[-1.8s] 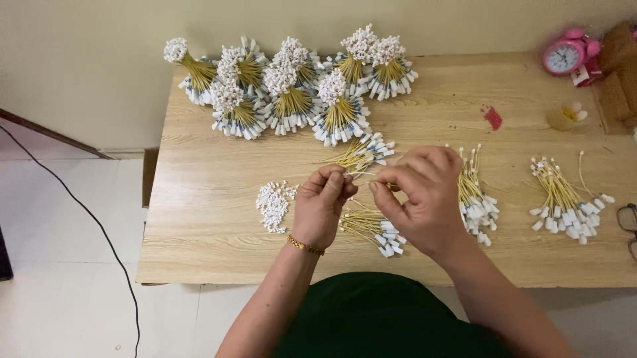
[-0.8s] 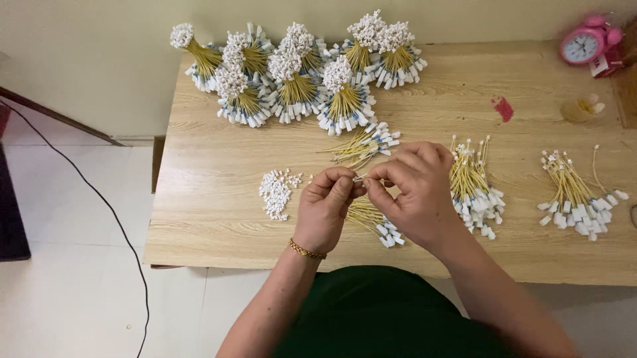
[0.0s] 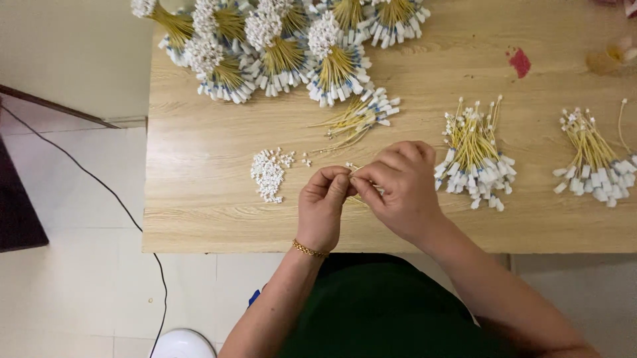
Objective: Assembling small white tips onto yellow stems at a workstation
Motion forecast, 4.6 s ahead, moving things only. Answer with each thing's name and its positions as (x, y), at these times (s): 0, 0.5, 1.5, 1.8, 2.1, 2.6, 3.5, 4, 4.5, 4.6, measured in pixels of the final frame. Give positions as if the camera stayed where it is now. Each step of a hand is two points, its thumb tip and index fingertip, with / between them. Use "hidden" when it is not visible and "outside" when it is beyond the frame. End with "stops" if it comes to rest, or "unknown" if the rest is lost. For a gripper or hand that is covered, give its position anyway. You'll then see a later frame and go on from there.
small bunch of tipped yellow stems: (361, 189) (361, 183) (423, 127) (415, 152) stops
yellow stem with white and blue end: hidden hidden hidden (366, 118) (363, 117) (371, 134) (349, 177) (358, 161) (351, 161) (351, 161)
left hand: (344, 175)/(347, 172) (337, 186)/(338, 185) (362, 124)/(361, 119) (362, 121)/(360, 118) (367, 126)/(360, 110) (335, 146)/(339, 147) (343, 186)/(342, 188) (313, 164)/(304, 162) (324, 164)/(325, 157) (323, 165)/(327, 157)
right hand: (355, 175)/(358, 182) (355, 199)/(370, 161) (403, 162)/(418, 144) (391, 137)/(400, 122) (381, 111)/(379, 109) (405, 132)/(402, 116) (351, 169)/(351, 171) (353, 166)/(352, 164) (334, 160)/(336, 158) (334, 160)/(336, 160)

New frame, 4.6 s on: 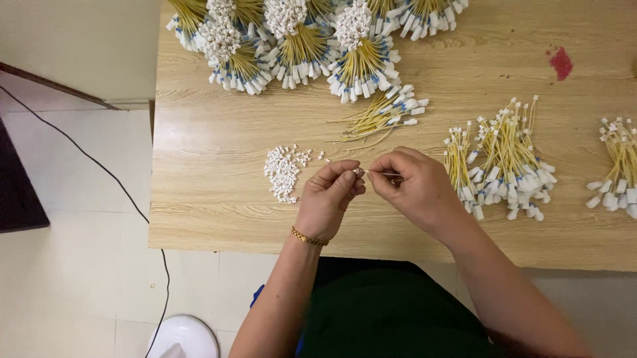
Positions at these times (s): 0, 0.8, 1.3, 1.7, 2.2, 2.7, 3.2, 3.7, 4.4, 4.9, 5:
yellow stem with white and blue end: (386, 173) (388, 180) (382, 177) (381, 176) (388, 170) (388, 170) (399, 164) (408, 166) (426, 173) (426, 173) hidden
yellow stem with white and blue end: hidden hidden hidden hidden hidden hidden hidden hidden (386, 120) (407, 141) (402, 148)
small white tip: (358, 171) (362, 175) (360, 174) (358, 169) (363, 169) (366, 169) (372, 163) (391, 167) (417, 172) (417, 172) hidden
left hand: (352, 174)/(356, 165) (356, 178)/(361, 170) (355, 176)/(359, 170) (351, 170)/(356, 164) (358, 170)/(362, 163) (361, 170)/(365, 163) (369, 163)/(371, 158) (383, 165)/(385, 161) (382, 125)/(382, 123) (398, 148)/(396, 136) (393, 145)/(402, 144)
right hand: (370, 173)/(374, 174) (380, 174)/(381, 181) (372, 173)/(372, 175) (372, 178)/(370, 180) (379, 167)/(385, 173) (379, 163)/(383, 171) (386, 157)/(391, 163) (399, 162)/(403, 165) (421, 159)/(424, 148) (410, 144)/(415, 122) (403, 155)/(404, 131)

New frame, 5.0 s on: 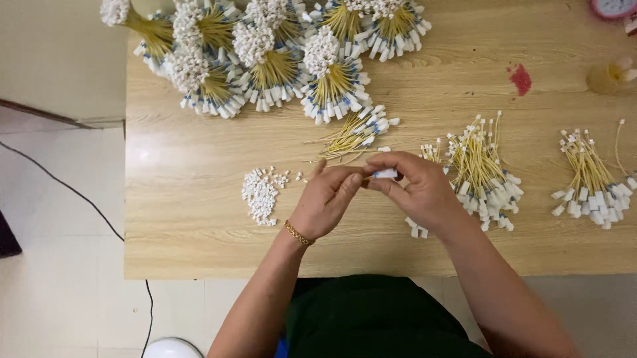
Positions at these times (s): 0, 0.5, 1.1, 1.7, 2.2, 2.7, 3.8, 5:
yellow stem with white and blue end: (369, 177) (356, 206) (338, 212) (354, 180) (357, 182) (368, 192) (374, 200) (378, 193)
left hand: (360, 175)/(370, 171) (336, 213)/(341, 211) (329, 216)/(329, 216) (312, 196)/(312, 186) (316, 174)/(314, 170) (331, 183)/(338, 177) (337, 188)/(348, 189) (345, 182)/(353, 186)
right hand: (370, 184)/(369, 161) (365, 211)/(352, 185) (333, 214)/(332, 214) (349, 183)/(350, 183) (348, 177)/(348, 172) (352, 192)/(354, 192) (364, 193)/(362, 201) (363, 185)/(365, 189)

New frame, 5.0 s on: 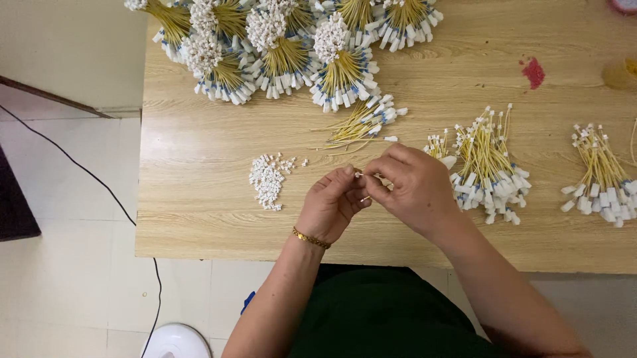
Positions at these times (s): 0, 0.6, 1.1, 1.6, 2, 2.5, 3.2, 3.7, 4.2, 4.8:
yellow stem with white and blue end: (381, 181) (364, 172) (358, 166) (365, 166) (361, 166) (366, 171) (401, 177) (401, 177) hidden hidden
yellow stem with white and blue end: (366, 141) (366, 141) (366, 141) (366, 141) (366, 141) (366, 141) (368, 141) (384, 154) (391, 177) (362, 186)
small white tip: (357, 174) (346, 167) (344, 162) (345, 161) (344, 162) (365, 168) (392, 175) (392, 175) hidden hidden
left hand: (349, 171)/(358, 175) (338, 164)/(343, 161) (332, 162)/(340, 158) (332, 158)/(340, 157) (330, 159)/(336, 157) (357, 169)/(358, 167) (357, 147)/(355, 139) (392, 155)/(390, 150) (358, 184)/(360, 185) (355, 188)/(351, 189)
right hand: (366, 171)/(368, 175) (357, 185)/(351, 182) (347, 181)/(344, 176) (349, 161)/(351, 166) (343, 159)/(346, 166) (362, 172)/(369, 171) (390, 150)/(392, 137) (391, 160)/(391, 153) (426, 177)/(426, 177) (361, 189)/(360, 188)

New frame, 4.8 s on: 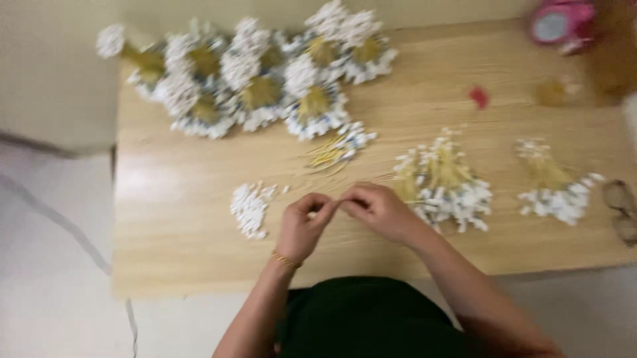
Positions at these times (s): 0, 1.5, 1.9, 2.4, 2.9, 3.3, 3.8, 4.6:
yellow stem with white and blue end: (343, 201) (346, 194) (354, 198) (350, 197) (345, 198) (343, 195) (346, 194) (336, 190)
left hand: (337, 204)/(333, 205) (318, 185)/(325, 181) (325, 189)/(335, 185) (325, 188)/(335, 184) (324, 189)/(335, 186) (327, 190)/(335, 186) (323, 187)/(331, 187) (318, 187)/(320, 178)
right hand: (342, 204)/(341, 203) (337, 195)/(338, 193) (346, 192)/(349, 195) (352, 187)/(348, 195) (351, 187)/(346, 196) (347, 184)/(345, 194) (335, 188)/(337, 191) (337, 188)/(337, 193)

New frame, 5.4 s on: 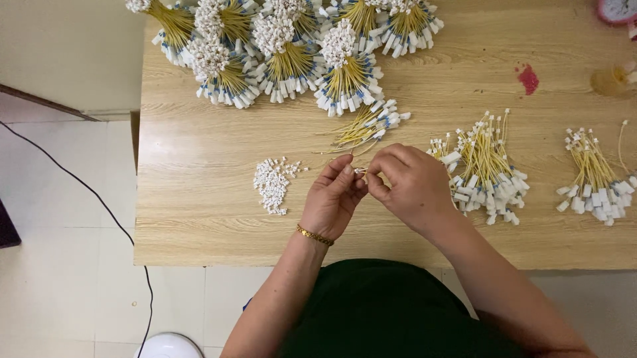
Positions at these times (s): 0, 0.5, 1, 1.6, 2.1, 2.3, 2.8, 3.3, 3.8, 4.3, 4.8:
yellow stem with white and blue end: (372, 173) (380, 180) (405, 185) hidden hidden hidden hidden hidden hidden hidden hidden
yellow stem with white and blue end: hidden hidden hidden (376, 145) (375, 147) (377, 146) (390, 163) (364, 204) (377, 179) (387, 180) (387, 189)
small white tip: (356, 170) (366, 176) (395, 183) (396, 186) (396, 186) (396, 186) (396, 186) hidden hidden hidden hidden
left hand: (349, 170)/(350, 159) (360, 176)/(361, 169) (364, 153)/(360, 148) (371, 153)/(369, 149) (348, 159)/(346, 152) (363, 159)/(347, 128) (348, 174)/(350, 172) (361, 209)/(362, 210) (307, 174)/(305, 173) (345, 178)/(346, 171) (357, 185)/(361, 177)
right hand: (376, 168)/(375, 173) (378, 174)/(382, 179) (400, 189)/(405, 184) (389, 153)/(385, 139) (414, 145)/(414, 133) (414, 148)/(418, 140) (437, 155)/(434, 150) (365, 200)/(364, 208) (365, 184)/(367, 182) (371, 182)/(373, 178) (373, 188)/(377, 188)

